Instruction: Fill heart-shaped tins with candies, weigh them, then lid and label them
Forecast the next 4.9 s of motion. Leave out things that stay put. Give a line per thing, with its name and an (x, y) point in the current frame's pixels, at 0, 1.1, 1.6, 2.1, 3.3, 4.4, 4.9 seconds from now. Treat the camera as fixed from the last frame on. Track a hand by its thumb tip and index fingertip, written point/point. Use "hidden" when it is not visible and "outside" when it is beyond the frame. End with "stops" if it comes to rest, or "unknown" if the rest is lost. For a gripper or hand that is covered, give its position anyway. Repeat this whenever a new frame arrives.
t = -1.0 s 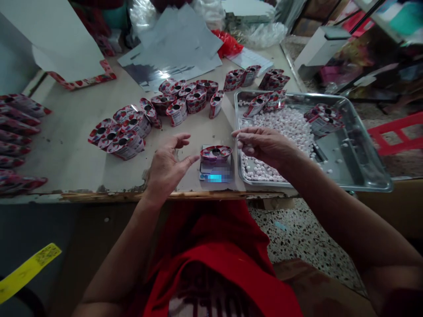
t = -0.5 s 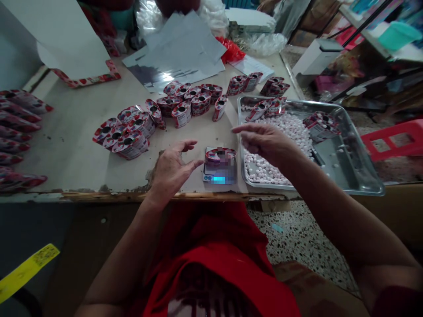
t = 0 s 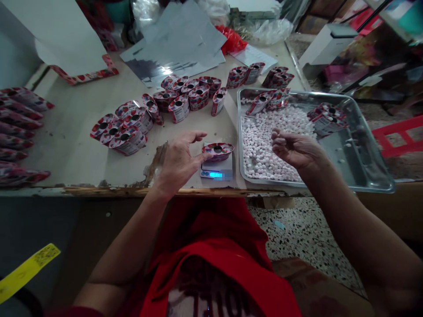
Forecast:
red and white candy pouch: (217, 151) outside (13, 173) hidden hidden hidden hidden
red and white candy pouch: (128, 141) (128, 141) (124, 145) (210, 150) (218, 151) (271, 124) (264, 132)
left hand: (209, 154)/(206, 135) (7, 155)/(6, 142) (31, 167)/(30, 156) (39, 155)/(7, 130) (205, 157)/(198, 135) (260, 138)/(271, 134) (254, 133)/(263, 127)
right hand: (276, 137)/(279, 129) (194, 130)/(191, 130) (135, 142)/(134, 143) (221, 149)/(217, 149) (249, 130)/(251, 127) (265, 134)/(269, 129) (263, 133)/(264, 127)

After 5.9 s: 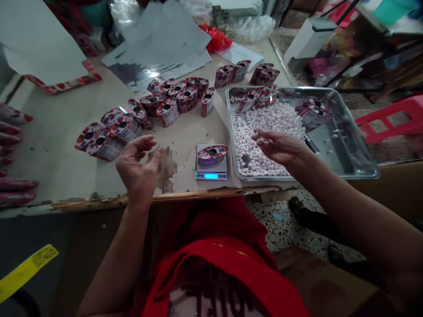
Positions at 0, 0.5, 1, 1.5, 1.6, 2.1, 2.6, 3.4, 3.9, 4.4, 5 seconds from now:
red and white candy pouch: (212, 155) (212, 155) (211, 155) (240, 133) (240, 135) (218, 137) outside outside outside (14, 169) (14, 169)
red and white candy pouch: (104, 147) (104, 147) (104, 147) (104, 147) (104, 147) (104, 147) (104, 147) (153, 149) (213, 156) stops
left hand: (164, 148)/(155, 137) (175, 146)/(165, 132) (209, 161)/(203, 144) (231, 136)/(237, 126) (232, 138)/(237, 129) (227, 144)/(216, 133) outside (19, 186)/outside unknown
right hand: (255, 135)/(261, 130) (250, 127)/(258, 124) (250, 130)/(250, 127) (249, 140)/(245, 132) (250, 142)/(247, 133) (258, 141)/(257, 137) (195, 143)/(193, 140) (152, 146)/(160, 151) (231, 153)/(238, 149) (258, 156)/(259, 147) (261, 142)/(264, 140)

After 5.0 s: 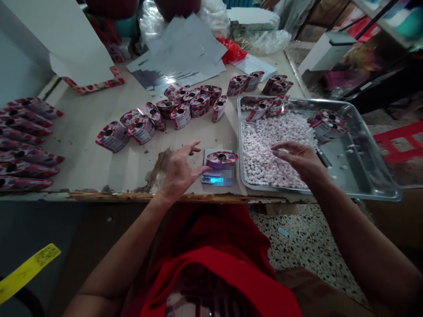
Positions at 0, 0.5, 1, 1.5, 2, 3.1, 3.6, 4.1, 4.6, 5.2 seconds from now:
red and white candy pouch: (221, 160) (268, 121) (268, 135) (219, 157) (218, 158) (218, 158) (218, 158) (219, 159) (62, 117) (33, 151)
left hand: (207, 167)/(201, 141) (258, 139)/(274, 138) (259, 137)/(266, 132) (221, 162)/(215, 151) (173, 151)/(166, 142) (207, 167)/(198, 146) (209, 163)/(203, 140) (219, 167)/(216, 143) (96, 126)/(91, 113) (53, 157)/(38, 137)
right hand: (270, 151)/(273, 149) (275, 135)/(268, 132) (267, 142)/(269, 134) (270, 146)/(270, 141) (263, 140)/(270, 140) (225, 143)/(225, 139) (283, 136)/(279, 134) (288, 129)/(278, 135) (172, 139)/(169, 135) (104, 144)/(105, 145)

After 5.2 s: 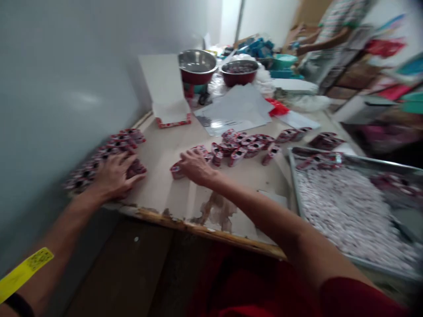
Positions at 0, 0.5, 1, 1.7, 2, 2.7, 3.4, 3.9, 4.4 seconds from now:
red and white candy pouch: (135, 167) (145, 166) stops
red and white candy pouch: (179, 169) (272, 199) (275, 200) (275, 200) (276, 200) (343, 186) (277, 201) (283, 202) (283, 202)
right hand: (181, 169)/(178, 170) (280, 200)/(283, 205) (322, 217)/(314, 207) (350, 203)/(356, 207) (332, 203)/(331, 202) (336, 191)/(342, 187) (340, 203)/(345, 201) (340, 207)/(340, 200) (336, 202)/(340, 201)

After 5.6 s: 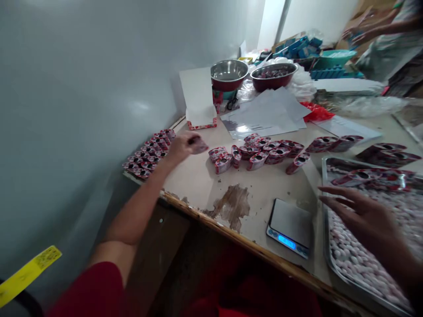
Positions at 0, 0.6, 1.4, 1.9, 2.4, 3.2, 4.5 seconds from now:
red and white candy pouch: (197, 144) (172, 153) (183, 155) stops
red and white candy pouch: (223, 163) (224, 170) (295, 217) (295, 217) (296, 216) (387, 215) (304, 216)
red and white candy pouch: (217, 153) (217, 153) (215, 158) (281, 176) stops
left hand: (203, 147)/(203, 141) (179, 152)/(178, 146) (217, 172)/(209, 154) (278, 180)/(280, 176) (291, 211)/(288, 181) (389, 225)/(396, 229) (264, 192)/(261, 174)
right hand: (318, 201)/(316, 191) (230, 168)/(230, 170) (358, 255)/(364, 223) (360, 245)/(361, 243) (394, 248)/(395, 241) unknown

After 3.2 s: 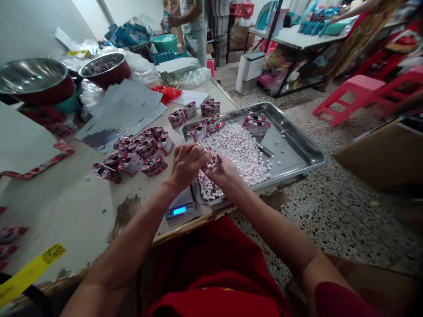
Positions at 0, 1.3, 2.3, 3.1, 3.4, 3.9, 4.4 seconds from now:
red and white candy pouch: (205, 154) (161, 194) (173, 187) (4, 222) (4, 225) (2, 222) (2, 222)
red and white candy pouch: (153, 166) (153, 166) (153, 166) (151, 170) (167, 191) (173, 192) (173, 192)
left hand: (205, 160)/(210, 159) (124, 200)/(108, 189) (182, 193)/(175, 179) (7, 215)/(5, 210) (25, 224)/(12, 206) (73, 182)/(76, 181) (164, 159)/(163, 152)

